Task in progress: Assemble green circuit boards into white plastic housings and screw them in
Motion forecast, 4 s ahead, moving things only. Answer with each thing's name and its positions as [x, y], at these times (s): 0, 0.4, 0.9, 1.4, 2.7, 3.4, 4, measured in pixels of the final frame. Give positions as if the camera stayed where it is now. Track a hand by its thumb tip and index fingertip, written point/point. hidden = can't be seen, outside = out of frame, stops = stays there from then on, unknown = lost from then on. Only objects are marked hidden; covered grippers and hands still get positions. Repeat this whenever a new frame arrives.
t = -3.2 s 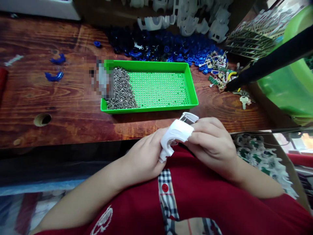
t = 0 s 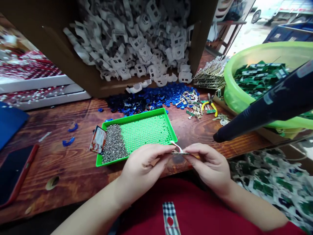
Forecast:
small green circuit board with wire: [180, 152] [171, 152] [167, 129] [168, 125] [169, 129] [164, 145] [162, 147]
black plastic bracket: hidden hidden hidden hidden [165, 147] [157, 148] [156, 150]
left hand: [169, 156]/[177, 150] [162, 154]/[169, 151] [128, 93]/[128, 92] unknown
right hand: [186, 159]/[184, 153] [179, 154]/[175, 153] [174, 134]/[170, 130] [174, 130]/[171, 125] [174, 141]/[170, 128] [171, 153]/[164, 142] [169, 153]/[163, 144]

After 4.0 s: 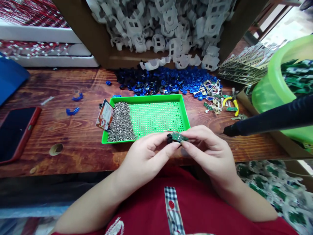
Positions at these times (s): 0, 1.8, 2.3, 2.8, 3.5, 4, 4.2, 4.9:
small green circuit board with wire: [179, 138] [161, 123] stops
black plastic bracket: [171, 139] [160, 128] stops
white plastic housing: [155, 64] [155, 64] [146, 55] [135, 41] [143, 160] hidden hidden [133, 102]
small blue plastic button: hidden hidden hidden [186, 93] [178, 125] [183, 106] [173, 88] [151, 108]
left hand: [178, 145]/[183, 143] [151, 63]/[147, 61] unknown
right hand: [186, 146]/[182, 135] [167, 130]/[161, 121] [184, 97]/[181, 95] [183, 95]/[184, 93] [177, 136]/[173, 122] [173, 115]/[179, 105] [162, 99]/[174, 85] [151, 117]/[155, 106]

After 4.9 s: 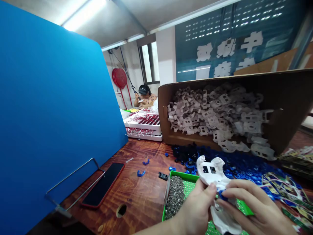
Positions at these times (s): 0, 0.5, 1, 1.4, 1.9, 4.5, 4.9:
white plastic housing: [218, 191] [212, 186] [212, 185] [211, 183] [209, 181] [225, 194] outside
small blue plastic button: [222, 195] [214, 195] [214, 194] [211, 189] [208, 185] [227, 201] outside
left hand: [214, 184]/[219, 175] [230, 219]/[219, 178] [233, 213]/[220, 175] [226, 198]/[218, 173] [219, 193]/[216, 175] [250, 211]/[223, 177] outside/[218, 204]
right hand: [224, 206]/[226, 194] [223, 208]/[219, 197] [222, 205]/[216, 196] [225, 203]/[217, 189] [223, 199]/[216, 183] unknown

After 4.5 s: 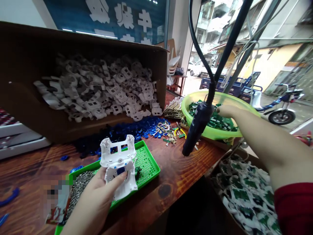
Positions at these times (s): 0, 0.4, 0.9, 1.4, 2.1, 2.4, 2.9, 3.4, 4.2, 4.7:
white plastic housing: [119, 166] [123, 204] outside [119, 230] [123, 230] [120, 210] [116, 169] [110, 179] [116, 181] [92, 173]
small blue plastic button: [120, 171] [123, 208] outside outside hidden hidden hidden [107, 189] [99, 182] [95, 178]
rectangular green circuit board: hidden [223, 103] [169, 186] [159, 188] [125, 207] [121, 196] [115, 161] [110, 166] [114, 170] [86, 165]
left hand: [132, 166]/[121, 152] [132, 203]/[119, 177] outside/[119, 212] [102, 234]/[117, 206] [120, 232]/[122, 214] [121, 203]/[117, 191] [117, 165]/[117, 157] [108, 169]/[109, 161] [112, 175]/[113, 165] [87, 166]/[93, 163]
right hand: [224, 91]/[219, 96] [227, 103]/[230, 102] [172, 199]/[171, 190] [170, 197]/[166, 194] [139, 215]/[133, 212] [132, 210]/[129, 204] [124, 169]/[124, 166] [125, 168]/[125, 146] [120, 170]/[124, 162] [135, 171]/[139, 165]

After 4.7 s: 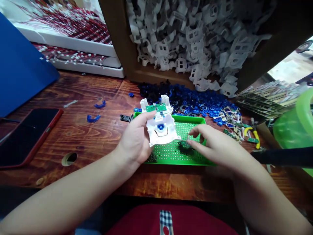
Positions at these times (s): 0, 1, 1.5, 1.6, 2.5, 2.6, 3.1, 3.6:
small green circuit board with wire: [186, 144] [178, 143] [210, 112] [196, 125] [171, 135] [171, 131] [182, 135] [185, 138]
black plastic bracket: [186, 148] [178, 147] [209, 118] [195, 130] [171, 138] [171, 135] [182, 138] [184, 141]
white plastic housing: [159, 121] [160, 118] [167, 122] [174, 129] [171, 122] [167, 118] [186, 118] [187, 121]
small blue plastic button: [160, 127] [162, 125] [168, 128] [173, 136] hidden hidden hidden hidden
rectangular green circuit board: [156, 109] [155, 105] [164, 109] [173, 115] [169, 108] [165, 104] [185, 110] [187, 112]
left hand: [157, 111]/[164, 111] [165, 124]/[154, 100] [172, 129]/[168, 107] [180, 142]/[177, 113] [178, 136]/[174, 114] [176, 135]/[172, 114] [184, 143]/[187, 122] [183, 146]/[191, 126]
right hand: [190, 142]/[192, 137] [179, 150]/[180, 143] [208, 133]/[216, 110] [200, 141]/[204, 118] [192, 154]/[183, 134] [195, 144]/[197, 122] [189, 140]/[188, 128] [191, 140]/[190, 135]

